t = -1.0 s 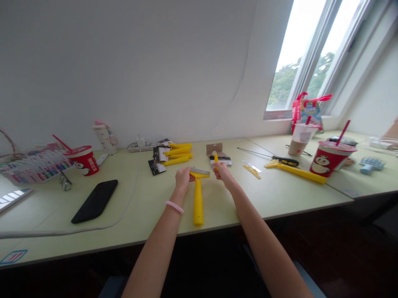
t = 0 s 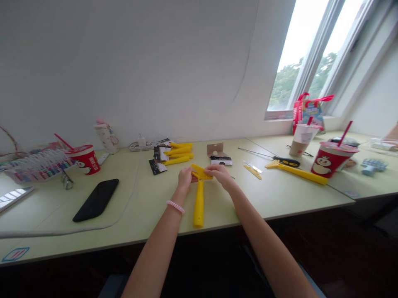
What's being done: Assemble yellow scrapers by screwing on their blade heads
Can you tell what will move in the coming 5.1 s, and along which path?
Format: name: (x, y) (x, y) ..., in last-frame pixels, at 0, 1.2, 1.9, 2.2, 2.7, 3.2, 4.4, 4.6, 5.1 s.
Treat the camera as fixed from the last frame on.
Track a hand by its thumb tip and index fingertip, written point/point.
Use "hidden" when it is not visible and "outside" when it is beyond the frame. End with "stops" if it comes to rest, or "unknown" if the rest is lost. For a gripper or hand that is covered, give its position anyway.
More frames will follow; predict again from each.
yellow blade clamp plate: (200, 171) (197, 173) (197, 174) (197, 175) (197, 175) (203, 171) (215, 185) (215, 184) (211, 182)
left hand: (194, 170)/(197, 170) (190, 169)/(195, 170) (192, 171)/(196, 171) (191, 171)/(196, 171) (189, 170)/(194, 170) (201, 166)/(204, 171) (213, 176)/(216, 183) (212, 174)/(216, 182) (207, 173)/(210, 179)

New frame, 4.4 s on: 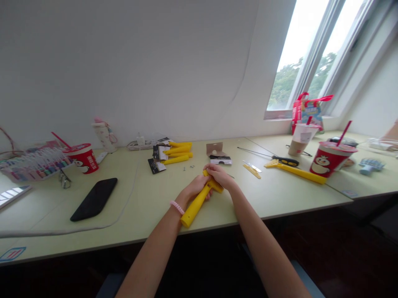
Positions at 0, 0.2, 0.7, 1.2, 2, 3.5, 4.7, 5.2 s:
yellow scraper handle: (198, 203) (197, 203) (196, 201) (189, 187) (190, 189) (191, 192) hidden (193, 198)
yellow blade clamp plate: (214, 184) (214, 184) (211, 181) (179, 168) (182, 167) (191, 168) hidden (203, 178)
left hand: (212, 175)/(215, 182) (211, 174)/(216, 181) (207, 173)/(209, 178) (177, 168)/(182, 167) (180, 167)/(185, 168) (188, 167)/(193, 170) unknown
right hand: (208, 171)/(205, 171) (206, 171)/(205, 172) (204, 168)/(201, 168) (196, 167)/(192, 164) (198, 166)/(194, 166) (204, 163)/(201, 163) (199, 170)/(197, 170) (197, 171)/(196, 170)

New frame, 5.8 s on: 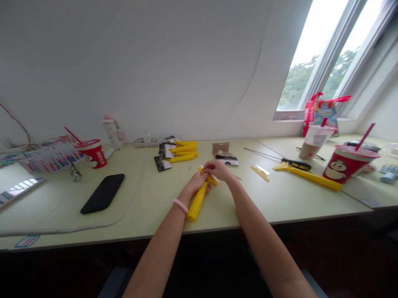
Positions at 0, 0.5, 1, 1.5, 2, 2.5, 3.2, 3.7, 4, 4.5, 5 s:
yellow scraper handle: (198, 198) (199, 198) (199, 198) (198, 195) (198, 196) (197, 194) (197, 195) (197, 199) (197, 198) (201, 172) (199, 171)
yellow blade clamp plate: (210, 178) (210, 178) (210, 177) (203, 171) (204, 171) (204, 170) (203, 169) stops
left hand: (210, 171)/(211, 176) (210, 171)/(212, 176) (210, 172)/(211, 175) (204, 169)/(205, 173) (205, 170)/(206, 173) (204, 168)/(206, 171) (205, 167)/(207, 172) (204, 179)/(205, 168) (202, 183)/(208, 170) (201, 179)/(208, 168) (198, 179)/(205, 169)
right hand: (206, 171)/(203, 171) (206, 171)/(204, 171) (206, 170)/(205, 170) (209, 173)/(209, 171) (208, 173)/(209, 172) (210, 171)/(211, 172) (210, 171)/(212, 171) (211, 170)/(212, 170) (211, 171)/(211, 171) (211, 169)/(210, 168) (210, 163)/(209, 169)

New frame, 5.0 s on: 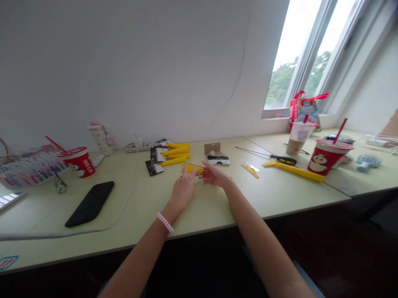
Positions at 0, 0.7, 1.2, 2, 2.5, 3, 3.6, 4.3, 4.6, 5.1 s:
yellow scraper handle: (190, 173) (181, 180) (181, 182) stops
yellow blade clamp plate: (193, 168) (186, 159) (188, 161) (189, 163) stops
small thin screwdriver: hidden (224, 176) (224, 176) (224, 176) (224, 176) (224, 176) (224, 176) (216, 163) (207, 161) (205, 162)
left hand: (190, 181)/(196, 170) (187, 167)/(183, 159) (187, 169)/(183, 160) (188, 171)/(185, 162) (191, 173)/(191, 162) (192, 174)/(193, 163) (191, 174)/(191, 164) (190, 174)/(189, 164) stops
right hand: (201, 165)/(200, 170) (201, 172)/(199, 173) (200, 172)/(199, 172) (205, 173)/(203, 174) (201, 169)/(202, 168) (201, 169)/(201, 170) (204, 164)/(203, 164) (219, 155)/(221, 149) (215, 156)/(217, 153) (213, 156)/(214, 154)

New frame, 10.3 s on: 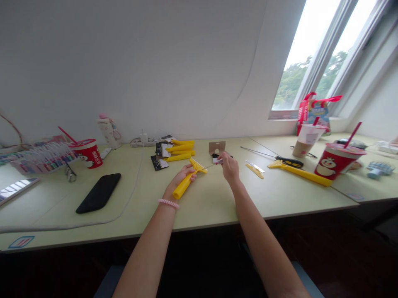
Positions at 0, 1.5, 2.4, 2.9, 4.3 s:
yellow blade clamp plate: (198, 166) (199, 165) (189, 161) (190, 161) (202, 167)
small thin screwdriver: (214, 164) (214, 163) (212, 163) (222, 169) hidden
left hand: (196, 171)/(195, 164) (196, 171)/(195, 164) (189, 166)/(184, 161) (190, 166)/(187, 161) (201, 174)/(202, 166)
right hand: (224, 154)/(218, 160) (220, 156)/(219, 157) (215, 166)/(214, 167) (210, 168)/(206, 169) (202, 166)/(202, 165)

